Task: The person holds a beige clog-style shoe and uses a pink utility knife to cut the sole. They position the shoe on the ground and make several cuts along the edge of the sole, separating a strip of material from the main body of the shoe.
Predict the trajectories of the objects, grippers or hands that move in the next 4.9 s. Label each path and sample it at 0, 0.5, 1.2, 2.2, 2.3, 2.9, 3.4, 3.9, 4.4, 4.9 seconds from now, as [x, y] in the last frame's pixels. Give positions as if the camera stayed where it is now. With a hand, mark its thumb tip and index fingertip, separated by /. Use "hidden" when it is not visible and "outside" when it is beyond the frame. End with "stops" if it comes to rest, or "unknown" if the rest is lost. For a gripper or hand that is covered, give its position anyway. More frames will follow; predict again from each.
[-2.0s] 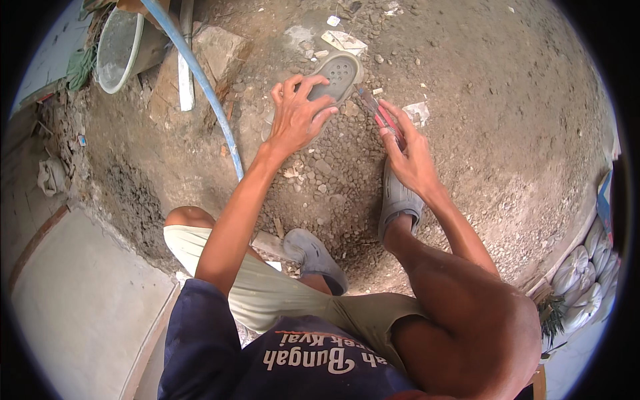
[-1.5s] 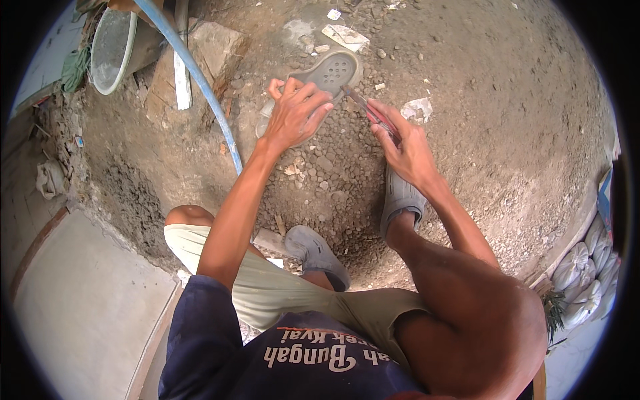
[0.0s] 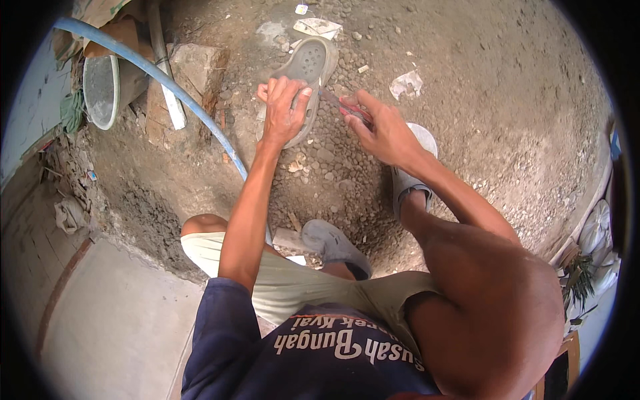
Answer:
beige clog shoe: [301, 88] [302, 87] [303, 87] [282, 90] [282, 89] [285, 89] stops
pink utility knife: [348, 108] [342, 109] [343, 113] [334, 111] [328, 107] [337, 114] [340, 112] [337, 117] [348, 121] [343, 121]
left hand: [308, 91]/[306, 88] [310, 89]/[308, 88] [309, 87]/[304, 84] [294, 103]/[287, 100] [291, 102]/[285, 98] [295, 99]/[288, 95] [299, 98]/[292, 95] stops
right hand: [347, 114]/[350, 101] [343, 118]/[342, 104] [347, 124]/[350, 114] [342, 117]/[335, 106] [334, 114]/[325, 100] [342, 119]/[334, 107] [346, 120]/[340, 107] [344, 124]/[335, 109] [350, 125]/[342, 114] [350, 132]/[343, 117]

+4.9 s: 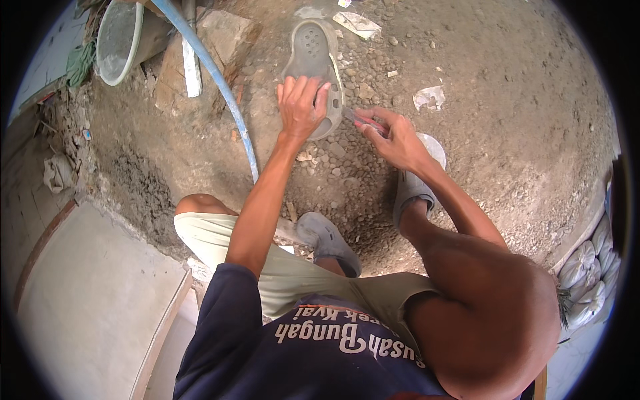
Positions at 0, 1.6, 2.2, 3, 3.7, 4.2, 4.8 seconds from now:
beige clog shoe: [313, 76] [316, 78] [317, 81] [319, 80] [312, 93] [312, 89] [332, 122]
pink utility knife: [364, 120] [361, 125] [361, 130] [371, 161] [359, 96] [333, 94] [347, 105]
perforated beige clog upper piece: hidden [321, 111] [323, 110] [323, 95] [304, 139] [307, 131] hidden
left hand: [326, 86]/[319, 83] [337, 82]/[321, 81] [337, 83]/[323, 80] [315, 68]/[307, 65] [294, 132]/[289, 133] [299, 98]/[287, 91] [320, 123]/[302, 109]
right hand: [370, 132]/[364, 116] [364, 134]/[359, 120] [370, 142]/[363, 132] [381, 170]/[374, 153] [358, 115]/[363, 100] [339, 112]/[341, 95] [358, 118]/[350, 94]

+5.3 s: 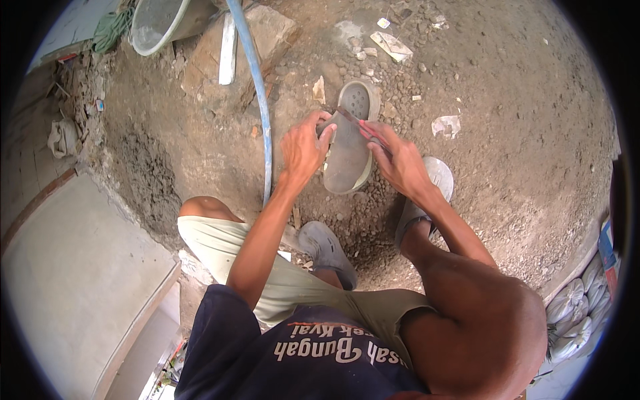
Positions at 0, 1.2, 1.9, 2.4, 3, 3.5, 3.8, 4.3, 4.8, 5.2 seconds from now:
beige clog shoe: [350, 140] [374, 106] [394, 93] [387, 93] [386, 95] [388, 95] [388, 97] [388, 96] [381, 90] [380, 96]
pink utility knife: [364, 130] [405, 121] [470, 112] [411, 135] [402, 134] [402, 138] [399, 136] [394, 130] stops
perforated beige clog upper piece: hidden [370, 151] [387, 80] [384, 76] [386, 76] [388, 72] [390, 73] [391, 72] [390, 81] [392, 76]
left hand: [335, 127]/[326, 119] [338, 138]/[334, 121] [376, 111]/[365, 106] [381, 101]/[368, 101] [382, 101]/[363, 102] [382, 100]/[361, 101] [386, 101]/[363, 100] [386, 99]/[362, 98] [373, 107]/[357, 101] [382, 101]/[359, 97]
right hand: [374, 145]/[369, 123] [403, 139]/[408, 122] [468, 134]/[470, 116] [417, 148]/[418, 130] [408, 148]/[406, 133] [404, 148]/[403, 135] [403, 144]/[402, 132] [400, 145]/[399, 134] [397, 143]/[396, 128] [399, 143]/[398, 127]

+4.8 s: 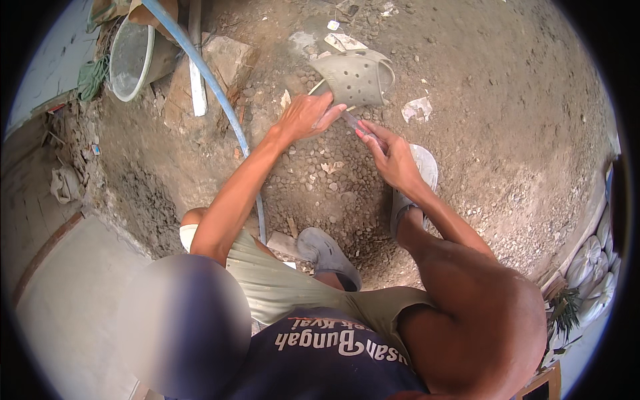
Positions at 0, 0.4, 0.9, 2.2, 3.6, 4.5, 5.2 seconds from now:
pink utility knife: [361, 128] [366, 127] [366, 125] [356, 122] [393, 148] [389, 145] [396, 151]
perforated beige clog upper piece: [352, 79] [351, 74] [365, 79] [348, 65] [279, 138] hidden hidden
left hand: [340, 108]/[324, 106] [346, 100]/[324, 101] [362, 97]/[348, 97] [354, 83]/[348, 89] [286, 166]/[271, 162] [57, 260]/[60, 291] [311, 130]/[298, 103]
right hand: [367, 137]/[366, 123] [370, 137]/[368, 122] [371, 133]/[368, 118] [362, 134]/[358, 120] [397, 161]/[395, 144] [389, 152]/[379, 137] [396, 166]/[400, 146]

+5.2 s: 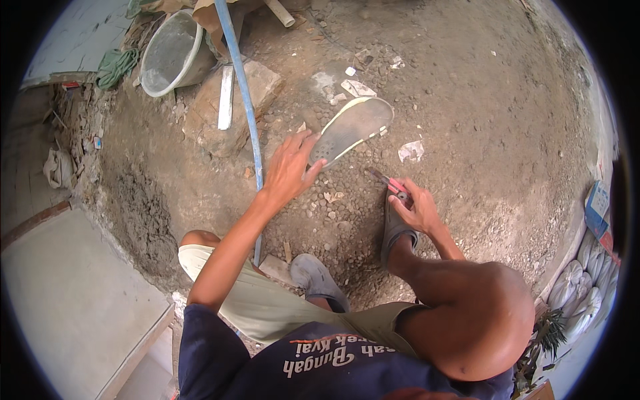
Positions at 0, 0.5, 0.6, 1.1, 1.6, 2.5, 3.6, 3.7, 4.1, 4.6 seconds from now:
beige clog shoe: [352, 128] [339, 103] [337, 124] [337, 155] [335, 148] [344, 147] [349, 139] [348, 138] [353, 124] [366, 141]
pink utility knife: [392, 186] [444, 163] [448, 162] [421, 156] [348, 147] [346, 143] [352, 140] [352, 141] [358, 127] [376, 138]
left hand: [322, 160]/[314, 135] [306, 132]/[317, 101] [308, 142]/[332, 115] [327, 151]/[322, 142] [337, 175]/[310, 140] [334, 153]/[327, 139] [341, 141]/[330, 127] [342, 141]/[331, 128] [346, 129]/[332, 117] [364, 139]/[351, 126]
right hand: [392, 198]/[395, 182] [433, 170]/[438, 162] [437, 168]/[442, 160] [417, 170]/[422, 153] [357, 169]/[355, 143] [354, 164]/[351, 134] [358, 159]/[362, 139] [357, 160]/[361, 141] [361, 146]/[368, 133] [378, 153]/[384, 140]

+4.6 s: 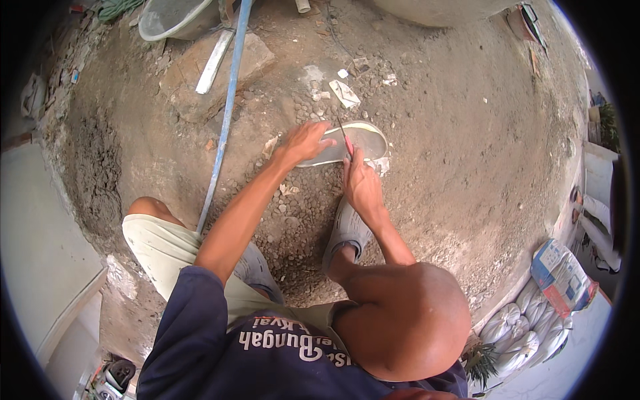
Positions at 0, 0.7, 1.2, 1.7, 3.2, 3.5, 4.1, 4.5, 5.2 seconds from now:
beige clog shoe: [336, 144] [318, 103] [319, 102] [320, 101] [320, 110] stops
pink utility knife: [348, 144] [325, 108] [326, 105] [326, 106] [330, 116] [327, 111] [323, 106] stops
left hand: [335, 141]/[326, 126] [308, 105]/[298, 93] [309, 103]/[298, 89] [309, 104]/[297, 88] [311, 109]/[306, 97] [311, 109]/[306, 96] [308, 107]/[302, 95] [306, 106]/[303, 93] [313, 114]/[301, 105]
right hand: [347, 159]/[356, 148] [326, 127]/[333, 122] [326, 125]/[333, 120] [325, 124]/[334, 121] [328, 135]/[338, 135] [325, 126]/[336, 124] [324, 123]/[334, 116] stops

